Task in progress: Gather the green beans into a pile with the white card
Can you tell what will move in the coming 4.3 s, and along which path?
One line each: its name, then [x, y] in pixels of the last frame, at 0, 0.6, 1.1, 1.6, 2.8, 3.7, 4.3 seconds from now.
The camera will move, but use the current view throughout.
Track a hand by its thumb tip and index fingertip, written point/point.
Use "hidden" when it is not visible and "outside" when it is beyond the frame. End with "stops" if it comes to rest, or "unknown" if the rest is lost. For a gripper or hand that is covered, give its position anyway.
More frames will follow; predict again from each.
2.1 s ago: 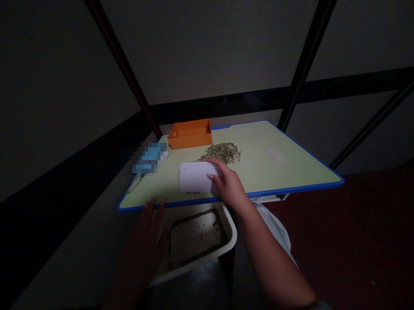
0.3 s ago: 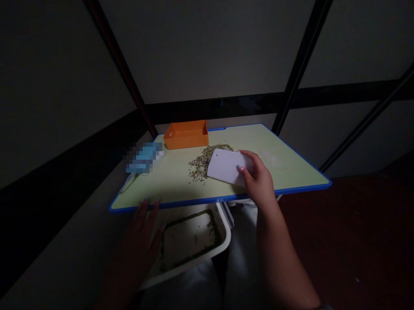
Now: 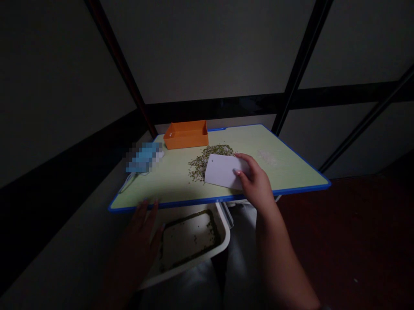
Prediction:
white plastic card: [226, 171] [222, 174] [213, 180] [216, 173] [220, 173] [217, 173] [216, 173]
right hand: [238, 172]/[233, 156] [235, 174]/[231, 158] [225, 178]/[220, 163] [230, 174]/[227, 157] [233, 173]/[229, 158] [231, 174]/[226, 159] [229, 174]/[225, 159]

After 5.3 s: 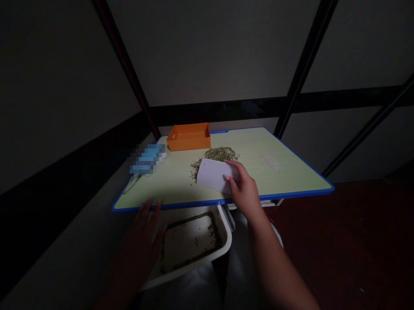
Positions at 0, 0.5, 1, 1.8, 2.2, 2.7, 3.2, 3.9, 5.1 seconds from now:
white plastic card: [216, 176] [216, 175] [214, 175] [211, 177] [210, 178] [209, 176] [204, 177] [162, 208] [192, 204]
right hand: [229, 178]/[224, 163] [229, 178]/[224, 163] [226, 178]/[222, 163] [224, 179]/[219, 164] [222, 179]/[217, 164] [221, 178]/[216, 163] [217, 177]/[210, 163] [166, 225]/[161, 205] [194, 222]/[188, 202]

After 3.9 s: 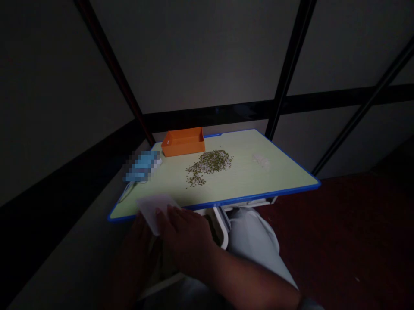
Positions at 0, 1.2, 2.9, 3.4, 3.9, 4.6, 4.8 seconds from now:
white plastic card: [159, 214] [188, 208] [244, 168] [253, 158] [256, 157] [224, 171] [222, 172]
right hand: [163, 230]/[158, 211] [191, 226]/[185, 206] [255, 181]/[247, 169] [262, 169]/[257, 160] [263, 161]/[260, 160] [234, 171]/[232, 169] [231, 172]/[230, 170]

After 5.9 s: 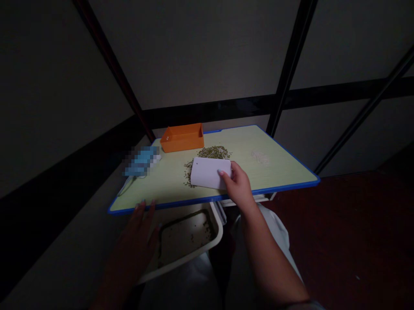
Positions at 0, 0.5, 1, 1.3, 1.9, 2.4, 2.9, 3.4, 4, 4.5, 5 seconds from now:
white plastic card: [211, 173] [210, 175] [213, 174] [213, 174] [210, 177] [198, 183] [207, 178] [208, 177] [209, 175] [209, 175] [203, 178]
right hand: [221, 171]/[220, 168] [219, 173]/[219, 169] [223, 172]/[222, 169] [223, 172]/[222, 169] [219, 175]/[218, 171] [209, 180]/[207, 178] [216, 177]/[215, 176] [218, 175]/[218, 176] [218, 175]/[219, 176] [218, 175]/[218, 175] [212, 177]/[212, 176]

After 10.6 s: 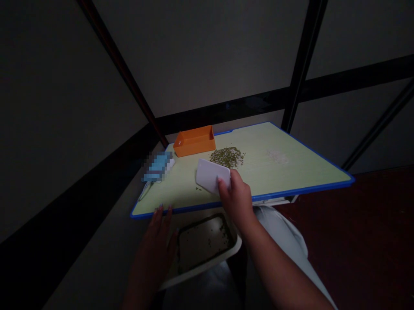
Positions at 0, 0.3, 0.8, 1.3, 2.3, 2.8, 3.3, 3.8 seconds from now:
white plastic card: [213, 177] [218, 180] [209, 177] [205, 183] [204, 190] [217, 177] [241, 173] [232, 178]
right hand: [221, 179]/[221, 178] [227, 181]/[227, 180] [218, 179]/[218, 165] [217, 181]/[212, 167] [215, 187]/[210, 174] [231, 177]/[228, 164] [253, 171]/[252, 159] [244, 175]/[241, 164]

